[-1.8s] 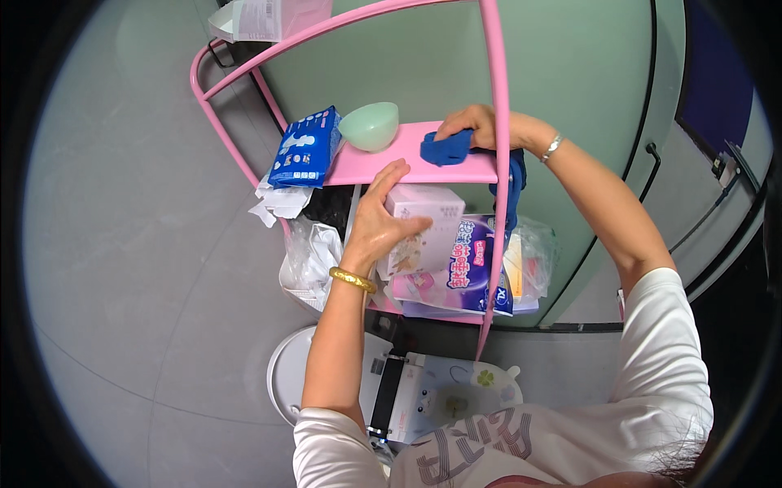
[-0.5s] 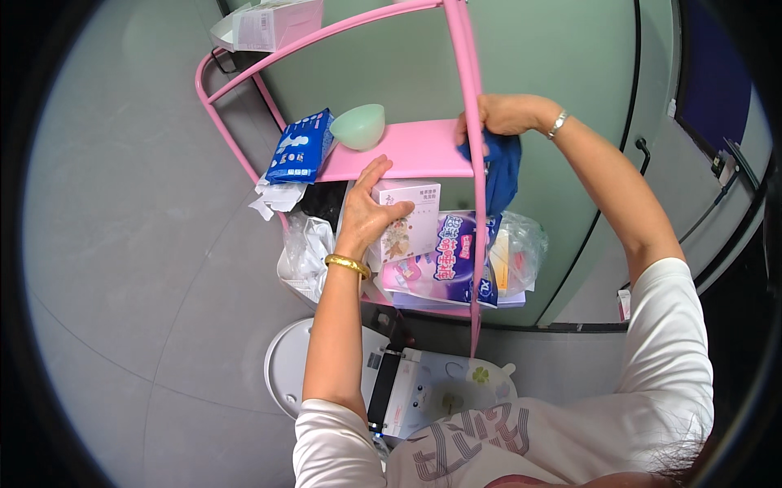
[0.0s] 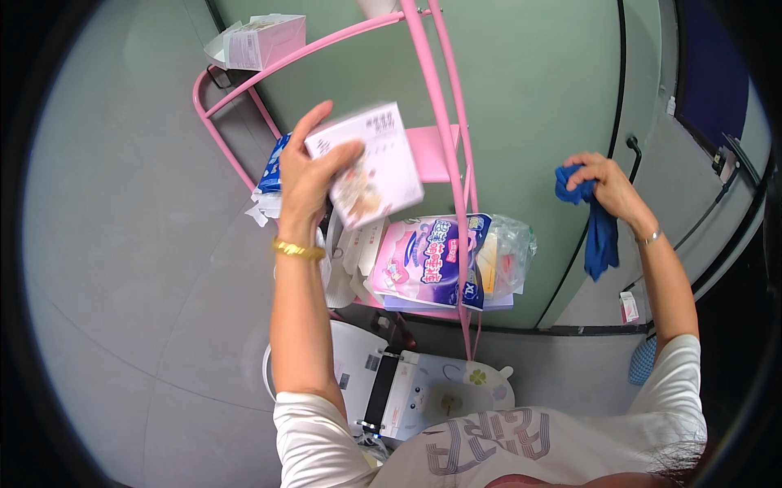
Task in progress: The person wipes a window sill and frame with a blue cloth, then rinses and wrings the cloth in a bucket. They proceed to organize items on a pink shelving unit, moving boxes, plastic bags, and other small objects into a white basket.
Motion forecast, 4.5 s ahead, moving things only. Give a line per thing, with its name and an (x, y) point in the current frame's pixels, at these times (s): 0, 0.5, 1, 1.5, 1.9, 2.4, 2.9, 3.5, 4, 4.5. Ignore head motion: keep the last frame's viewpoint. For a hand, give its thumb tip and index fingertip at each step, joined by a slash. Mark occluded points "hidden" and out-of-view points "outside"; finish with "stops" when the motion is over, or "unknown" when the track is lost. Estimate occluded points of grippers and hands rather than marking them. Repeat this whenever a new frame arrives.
blue cloth: (591, 213) (584, 259) (551, 333) (514, 372) (466, 358) (390, 297) (307, 94) (373, 294) (295, 285) (295, 285)
closed pale pink box: (367, 166) (399, 124) stops
open pink floral box: (260, 43) (260, 43) (273, 41) (232, 16) (185, 110) (197, 225) (209, 310) (231, 316) (281, 323) (289, 350)
left hand: (363, 148)/(336, 108) (402, 104)/(352, 83) (247, 27)/(209, 69) (228, 26)/(184, 35) (198, 165)/(131, 143) (205, 270)/(154, 243) (213, 339)/(180, 310) (239, 347)/(207, 320) (286, 355)/(250, 316) (291, 373)/(276, 334)
right hand: (592, 188)/(574, 187) (607, 249)/(579, 244) (588, 324)/(561, 313) (559, 368)/(533, 351) (522, 347)/(489, 332) (471, 280)/(422, 250) (241, 39)/(261, 26) (382, 257)/(377, 236) (326, 328)/(308, 264) (308, 359)/(297, 325)

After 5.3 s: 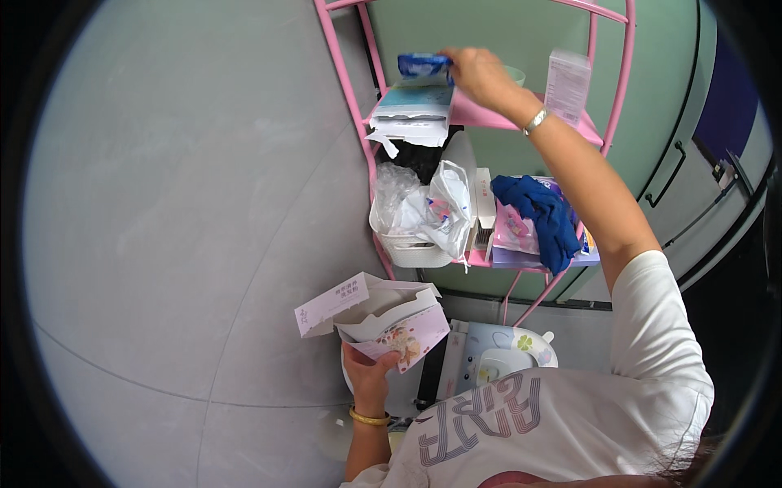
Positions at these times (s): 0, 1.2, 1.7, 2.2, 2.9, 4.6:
open pink floral box: (385, 326) (393, 274) (395, 296) (411, 301) (420, 301) (391, 320)
blue plastic packet: (424, 66) (431, 225) (462, 229) (411, 279) (421, 296) (396, 320)
left hand: (399, 354)/(361, 319) (421, 323)/(389, 291) (410, 328)/(386, 302) (435, 339)/(407, 310) (433, 337)/(407, 305) (400, 367)/(367, 330)
right hand: (445, 72)/(436, 57) (480, 223)/(455, 223) (481, 213)/(466, 206) (438, 279)/(415, 267) (442, 301)/(424, 292) (577, 71)/(575, 47)

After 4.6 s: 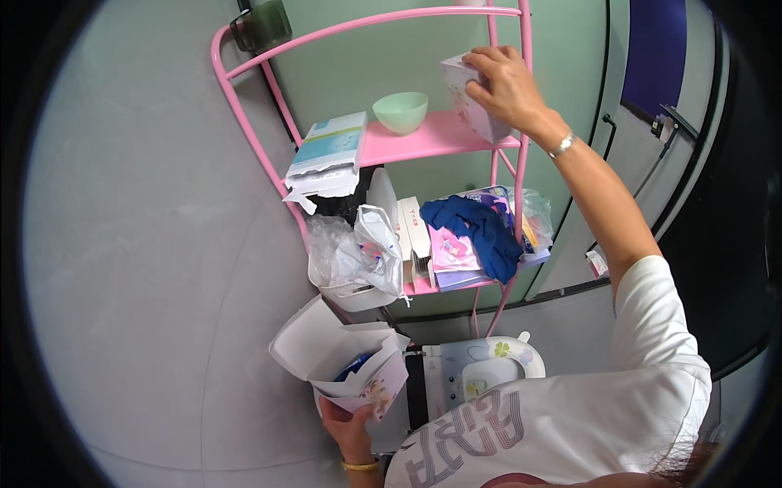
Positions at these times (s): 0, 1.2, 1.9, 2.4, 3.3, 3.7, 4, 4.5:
blue cloth: (478, 229) (478, 229) (478, 229) (478, 229) (503, 317) (542, 341) (558, 326) (573, 215)
open pink floral box: (351, 366) (344, 388) (339, 391) (332, 366) (446, 293) (452, 198) (464, 199) (465, 192)
blue plastic packet: (356, 365) (346, 386) (341, 387) (335, 367) (437, 296) (451, 196) (467, 194) hidden
flat teal and white carton: (328, 155) (310, 144) outside outside (332, 23) stops
left hand: (371, 408)/(332, 379) (368, 422)/(327, 400) (363, 422)/(324, 399) (358, 406)/(317, 379) (456, 340)/(419, 312) (470, 230)/(437, 217) (474, 235)/(437, 211) (303, 41)/outside
right hand: (475, 81)/(470, 57) (353, 146)/(330, 128) outside (377, 18)/outside (519, 301)/(502, 292) (557, 336)/(544, 324) (577, 315)/(566, 299) (607, 192)/(597, 158)

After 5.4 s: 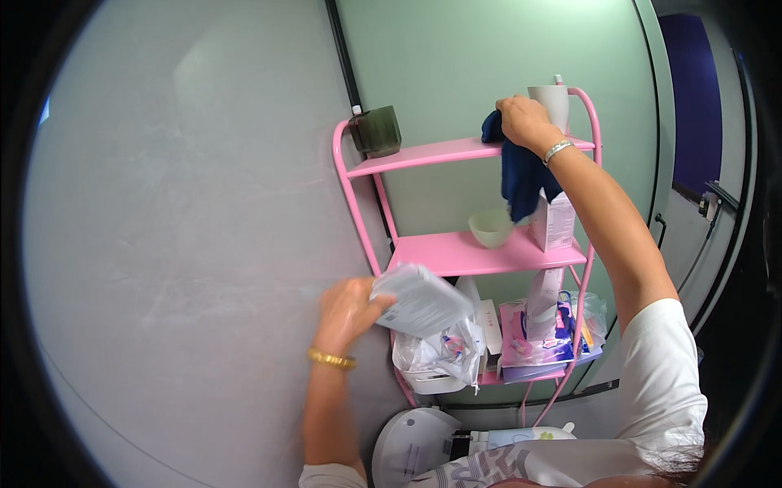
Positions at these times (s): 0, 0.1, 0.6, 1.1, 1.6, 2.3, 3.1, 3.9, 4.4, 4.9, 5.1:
blue cloth: (522, 168) (527, 174) (513, 136) (431, 168) (410, 219) (431, 279) (532, 308) (552, 393) (582, 406) (584, 418) (582, 419)
flat teal and white carton: (422, 300) (429, 286) (430, 290) (433, 292) (429, 298) (438, 312) (407, 279) (420, 241) (404, 258) stops
left hand: (386, 302)/(377, 297) (398, 282)/(389, 277) (403, 277)/(399, 274) (402, 277)/(387, 279) (394, 281)/(380, 281) (398, 288)/(393, 275) (374, 264)/(372, 260) (387, 254)/(401, 239) (407, 306)/(403, 269) (456, 374)/(435, 338) (437, 345)/(415, 322)
right hand: (511, 114)/(505, 111) (506, 121)/(501, 120) (464, 127)/(464, 131) (377, 148)/(372, 145) (373, 180)/(361, 172) (408, 253)/(390, 251) (530, 266)/(509, 264) (570, 373)/(550, 369) (600, 393)/(588, 385) (601, 405)/(587, 398) (599, 406)/(584, 399)

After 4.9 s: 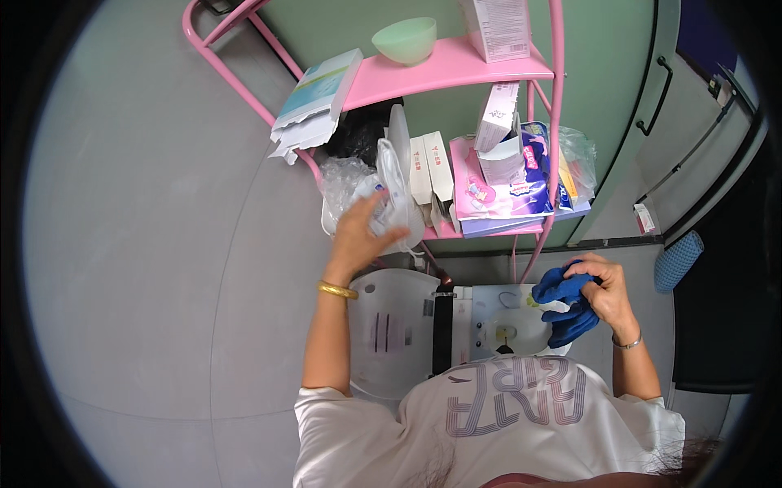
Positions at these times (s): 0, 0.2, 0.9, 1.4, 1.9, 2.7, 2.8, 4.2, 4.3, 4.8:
blue cloth: (567, 303) (564, 303) (485, 283) (457, 172) stops
open pink floral box: (500, 137) (500, 137) (500, 137) (500, 137) (500, 137) (500, 137) (500, 137) (454, 310) (440, 321) (384, 337)
white printed plastic bag: (389, 198) (378, 187) (324, 277) (335, 335) (332, 339) (338, 276) (336, 277) (434, 285) (422, 291) (339, 310)
clear plastic bag: (343, 183) (343, 183) (343, 183) (343, 183) (351, 174) (332, 211) (327, 210) (357, 171) (357, 171) (347, 163)
left hand: (402, 231)/(373, 188) (378, 196)/(351, 172) (296, 282)/(298, 266) (328, 331)/(320, 323) (336, 326)/(314, 305) (344, 233)/(321, 211) (333, 230)/(309, 214) (472, 345)/(416, 278) (453, 345)/(407, 292) (366, 353)/(344, 335)
right hand: (588, 289)/(570, 276) (586, 289)/(567, 276) (479, 265)/(467, 241) (375, 167)/(358, 131) (366, 154)/(361, 141) (355, 232)/(328, 213) (380, 207)/(354, 174) (457, 337)/(442, 325) (446, 342)/(427, 334) (371, 140)/(360, 124)

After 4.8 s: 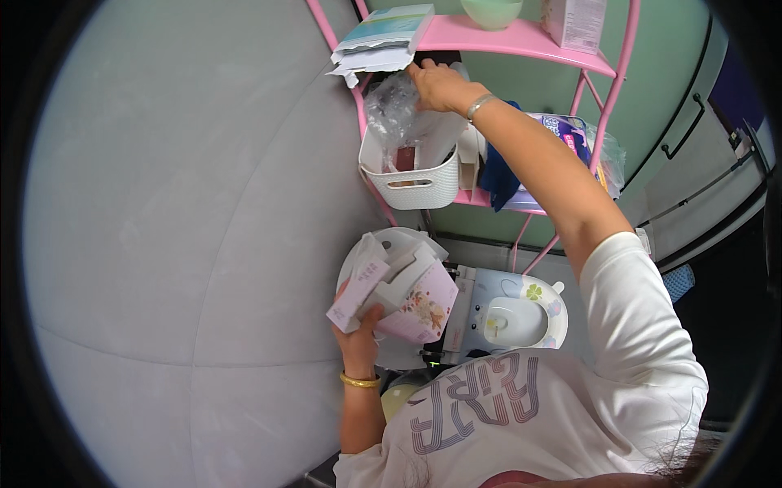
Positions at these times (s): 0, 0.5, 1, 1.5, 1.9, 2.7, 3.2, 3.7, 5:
open pink floral box: (406, 293) (387, 296) (383, 285) (389, 280) (404, 280) (376, 273) (394, 301) (394, 299) (426, 306)
white printed plastic bag: (364, 255) (363, 259) (361, 248) (375, 243) (390, 236) (367, 219) (386, 262) (383, 259) hidden
clear plastic bag: (393, 110) (397, 126) (400, 153) (414, 119) (422, 129) (409, 130) (429, 106) (426, 112) (477, 202)
small red and orange box: (406, 159) (406, 159) (399, 160) (388, 163) (403, 166) (411, 170) (415, 171) (399, 152) (403, 168)
left hand: (376, 311)/(355, 288) (372, 311)/(346, 282) (367, 297)/(345, 268) (375, 283)/(356, 251) (389, 273)/(373, 240) (385, 292)/(364, 262) (392, 310)/(372, 272) (398, 315)/(370, 271) (414, 304)/(421, 272)
right hand: (425, 92)/(415, 76) (403, 112)/(404, 112) (426, 150)/(412, 124) (454, 90)/(430, 77) (461, 104)/(440, 90) (389, 195)/(352, 168) (428, 162)/(423, 142) (392, 109)/(400, 99) (572, 163)/(565, 142)

